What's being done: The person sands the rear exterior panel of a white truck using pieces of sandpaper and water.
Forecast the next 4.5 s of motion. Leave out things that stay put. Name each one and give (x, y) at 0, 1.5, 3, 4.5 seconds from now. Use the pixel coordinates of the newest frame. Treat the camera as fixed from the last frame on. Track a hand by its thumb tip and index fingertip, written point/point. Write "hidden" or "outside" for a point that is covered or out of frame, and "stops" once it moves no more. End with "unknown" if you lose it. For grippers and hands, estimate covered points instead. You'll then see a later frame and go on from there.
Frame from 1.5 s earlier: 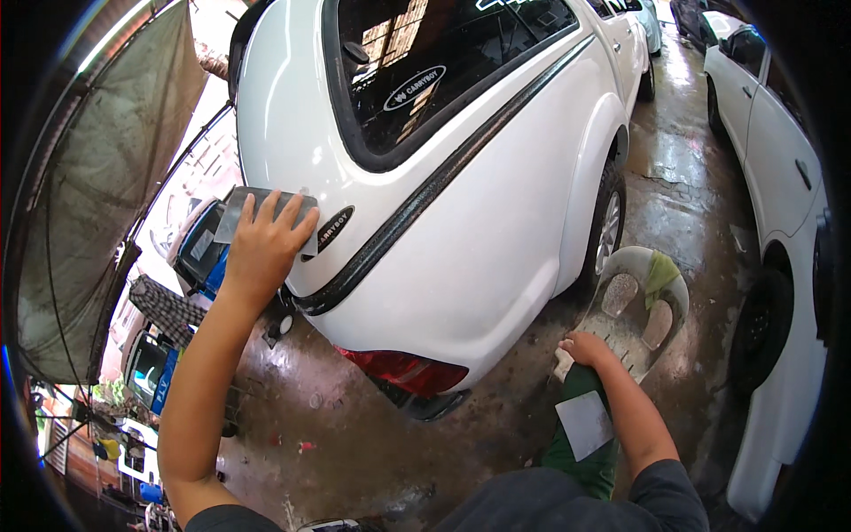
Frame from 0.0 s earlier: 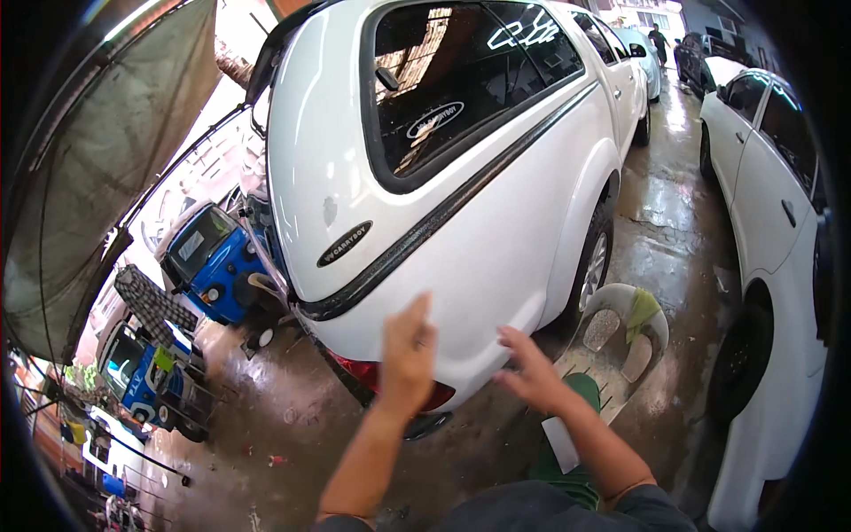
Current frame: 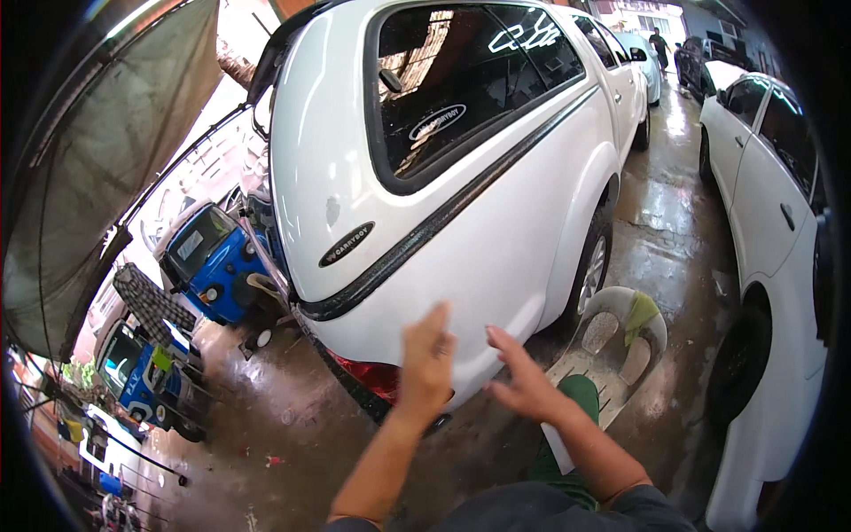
left hand: (450, 337)/(446, 306) (328, 204)/(295, 171) (320, 202)/(286, 179) (324, 201)/(288, 179)
right hand: (499, 378)/(506, 330) (391, 232)/(360, 210) (361, 240)/(347, 208) (363, 236)/(345, 208)

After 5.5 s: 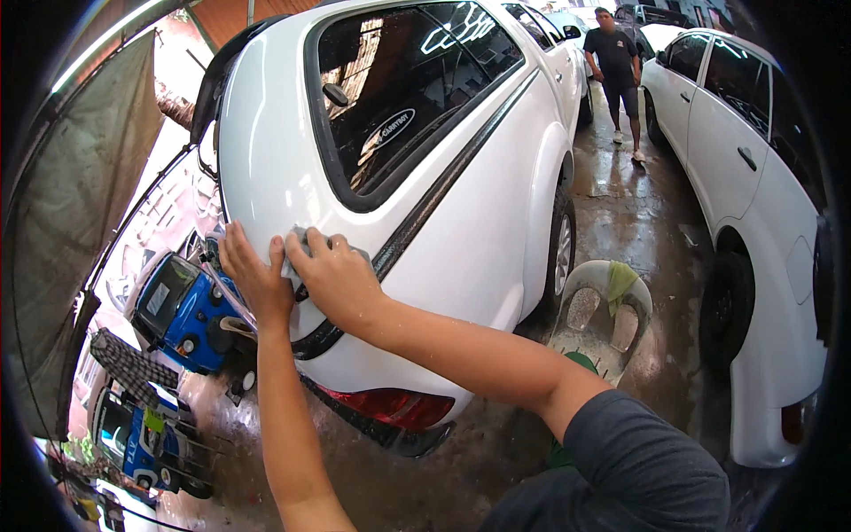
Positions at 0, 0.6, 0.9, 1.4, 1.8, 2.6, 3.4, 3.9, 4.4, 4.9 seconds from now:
dark grey sandpaper sheet: (323, 257) (307, 259) (313, 260) (322, 244) (321, 256) (324, 255) (319, 245) (320, 245) (313, 247) (320, 227)
right hand: (311, 274)/(299, 242) (305, 275)/(290, 241) (309, 270)/(296, 238) (314, 258)/(301, 225) (315, 273)/(297, 241) (325, 268)/(298, 241) (327, 257)/(299, 235) (318, 259)/(293, 236) (313, 256)/(293, 233) (334, 239)/(306, 213)

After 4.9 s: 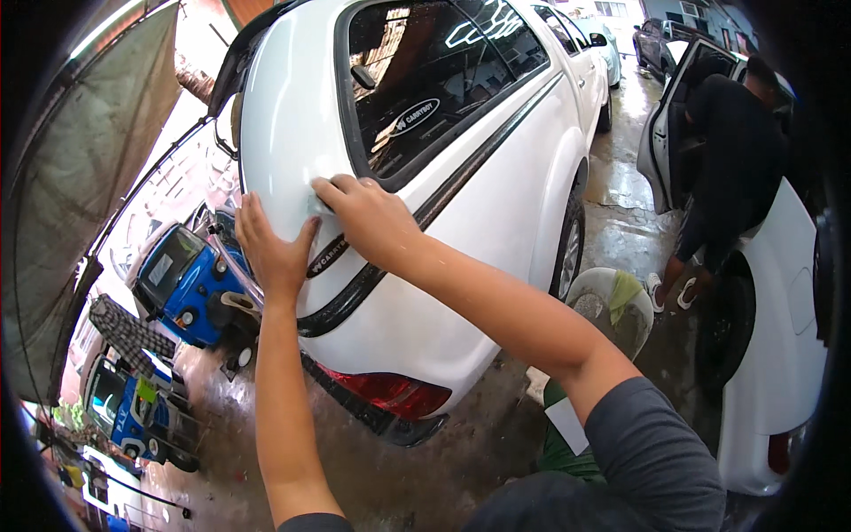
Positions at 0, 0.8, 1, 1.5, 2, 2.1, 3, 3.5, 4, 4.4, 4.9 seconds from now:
dark grey sandpaper sheet: (339, 202) (555, 353) (558, 354) (554, 356) (565, 349) (570, 348) (506, 396) (376, 331) (270, 242) (267, 232) (281, 242)
left hand: (311, 220)/(253, 192) (311, 198)/(250, 163) (317, 211)/(257, 168) (322, 236)/(264, 166) (320, 214)/(264, 164) (313, 207)/(261, 164) (528, 423)/(499, 389) (383, 343)/(375, 341) (260, 232)/(262, 221) (265, 226)/(264, 212) (276, 231)/(272, 219)
right hand: (351, 216)/(326, 187) (555, 344)/(553, 335) (556, 346)/(557, 337) (555, 346)/(556, 338) (565, 340)/(566, 330) (569, 339)/(569, 331) (498, 395)/(503, 374) (524, 353)/(525, 344) (534, 358)/(542, 355) (530, 357)/(536, 354) (535, 355)/(539, 349)

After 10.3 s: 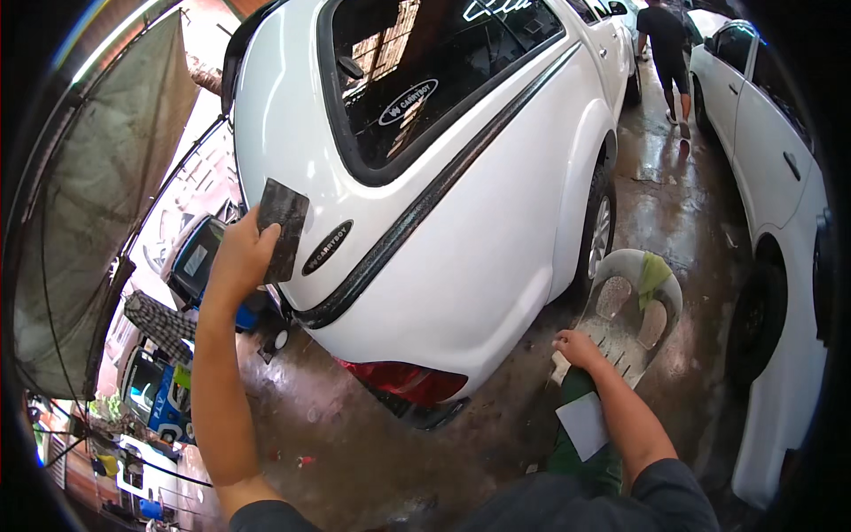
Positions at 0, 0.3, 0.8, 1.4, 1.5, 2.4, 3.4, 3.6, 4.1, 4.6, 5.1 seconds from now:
dark grey sandpaper sheet: (281, 229) (293, 230) (340, 294) (499, 421) (503, 425) (504, 429) (494, 432) (484, 416) (531, 404) (528, 407) (514, 418)
left hand: (280, 228)/(275, 212) (287, 227)/(281, 209) (341, 301)/(334, 288) (502, 427)/(500, 439) (504, 429)/(502, 442) (498, 431)/(507, 444) (497, 433)/(498, 435) (501, 430)/(491, 413) (384, 326)/(359, 293) (307, 168)/(250, 138) (299, 153)/(253, 121)
right hand: (555, 344)/(558, 338) (555, 348)/(558, 341) (557, 346)/(559, 341) (553, 350)/(563, 353) (552, 350)/(563, 354) (556, 346)/(563, 349) (521, 361)/(527, 354) (485, 434)/(492, 402) (538, 392)/(534, 382) (533, 404)/(532, 388) (518, 422)/(516, 408)

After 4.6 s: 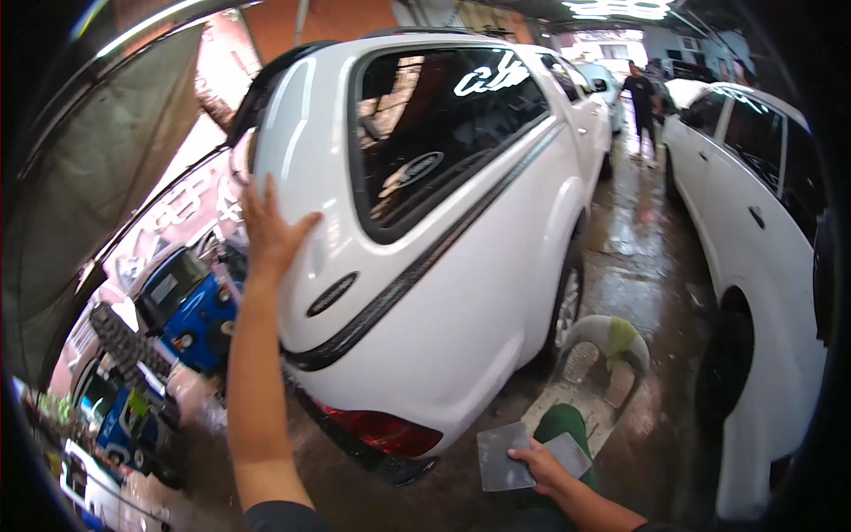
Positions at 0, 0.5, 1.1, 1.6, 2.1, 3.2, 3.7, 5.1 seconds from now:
dark grey sandpaper sheet: (505, 456) (492, 468) (489, 456) (406, 292) (350, 279) (349, 263) (353, 263) (354, 257)
left hand: (314, 214)/(267, 173) (309, 198)/(275, 157) (316, 247)/(276, 190) (298, 173)/(253, 155) (287, 182)/(246, 171) (281, 183)/(248, 170) stops
right hand: (510, 453)/(508, 439) (495, 471)/(492, 459) (495, 464)/(490, 451) (429, 319)/(411, 295) (367, 294)/(330, 293) (352, 290)/(323, 289) (355, 287)/(326, 290) (356, 282)/(325, 285)

